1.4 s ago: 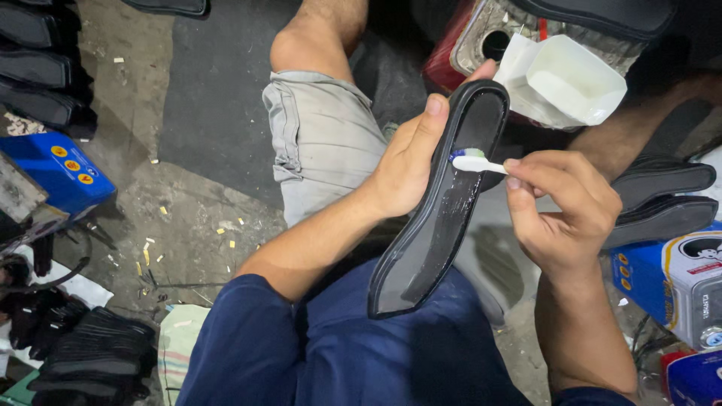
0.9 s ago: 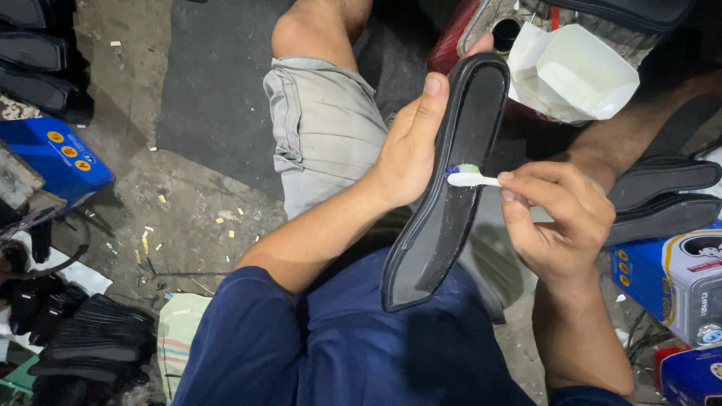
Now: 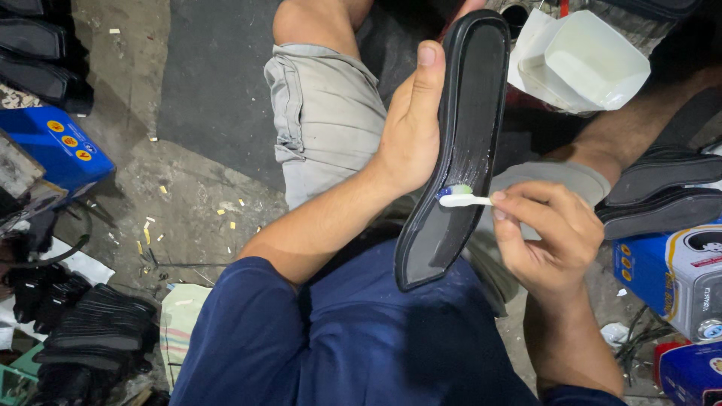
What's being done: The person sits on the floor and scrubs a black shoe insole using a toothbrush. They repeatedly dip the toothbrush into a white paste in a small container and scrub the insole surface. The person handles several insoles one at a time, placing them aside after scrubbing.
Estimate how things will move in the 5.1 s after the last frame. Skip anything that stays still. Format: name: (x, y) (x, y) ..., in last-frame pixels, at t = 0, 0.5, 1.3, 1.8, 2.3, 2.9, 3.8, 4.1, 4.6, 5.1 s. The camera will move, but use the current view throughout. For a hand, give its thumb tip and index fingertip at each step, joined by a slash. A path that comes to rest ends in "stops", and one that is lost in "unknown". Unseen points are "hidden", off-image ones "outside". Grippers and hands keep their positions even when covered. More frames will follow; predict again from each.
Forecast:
black shoe insole: (463, 156) (439, 179) (477, 116) (522, 113) (519, 117) (515, 123) (508, 125) (504, 126) (522, 143) (582, 190)
white toothbrush: (486, 201) (572, 184) (618, 158) (530, 175) (526, 188) (520, 199) (507, 222) (504, 229) (669, 239) outside
left hand: (426, 46)/(479, 20) (431, 84)/(486, 102) (436, 105)/(488, 107) (477, 139)/(507, 98) (479, 139)/(506, 99) (478, 136)/(506, 96) (472, 123)/(502, 95) (469, 117)/(502, 93) (478, 119)/(529, 139) (453, 99)/(512, 126)
right hand: (500, 207)/(501, 197) (577, 185)/(584, 179) (623, 171)/(625, 162) (537, 180)/(545, 172) (535, 193)/(541, 186) (532, 201)/(536, 193) (514, 220)/(522, 215) (513, 224)/(520, 221) (595, 223)/(644, 187) (702, 223)/(717, 153)

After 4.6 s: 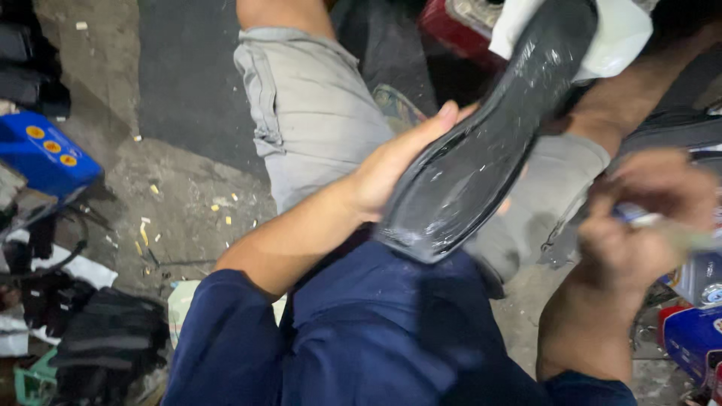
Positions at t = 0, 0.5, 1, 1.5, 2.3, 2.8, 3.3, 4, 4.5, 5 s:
black shoe insole: (501, 130) (570, 175) (584, 149) (544, 127) (536, 148) (536, 161) (529, 173) (515, 194) (513, 215) (427, 184)
white toothbrush: (660, 226) outside outside (569, 189) (536, 196) (539, 194) (534, 203) (528, 218) (529, 223) (634, 221)
left hand: (452, 108)/(509, 125) (425, 88)/(492, 111) (459, 198)/(456, 77) (466, 225)/(458, 150) (475, 232)/(480, 161) (472, 242)/(484, 153) (462, 247)/(475, 147) (456, 244)/(474, 136) (451, 240)/(482, 140) (370, 55)/(453, 34)
right hand: (582, 212)/(633, 170) (699, 203)/(716, 123) (691, 194)/(701, 133) (579, 199)/(597, 188) (548, 204)/(558, 190) (549, 198)/(560, 186) (542, 202)/(554, 195) (542, 217)/(549, 202) (553, 228)/(551, 209) (596, 216)/(592, 189)

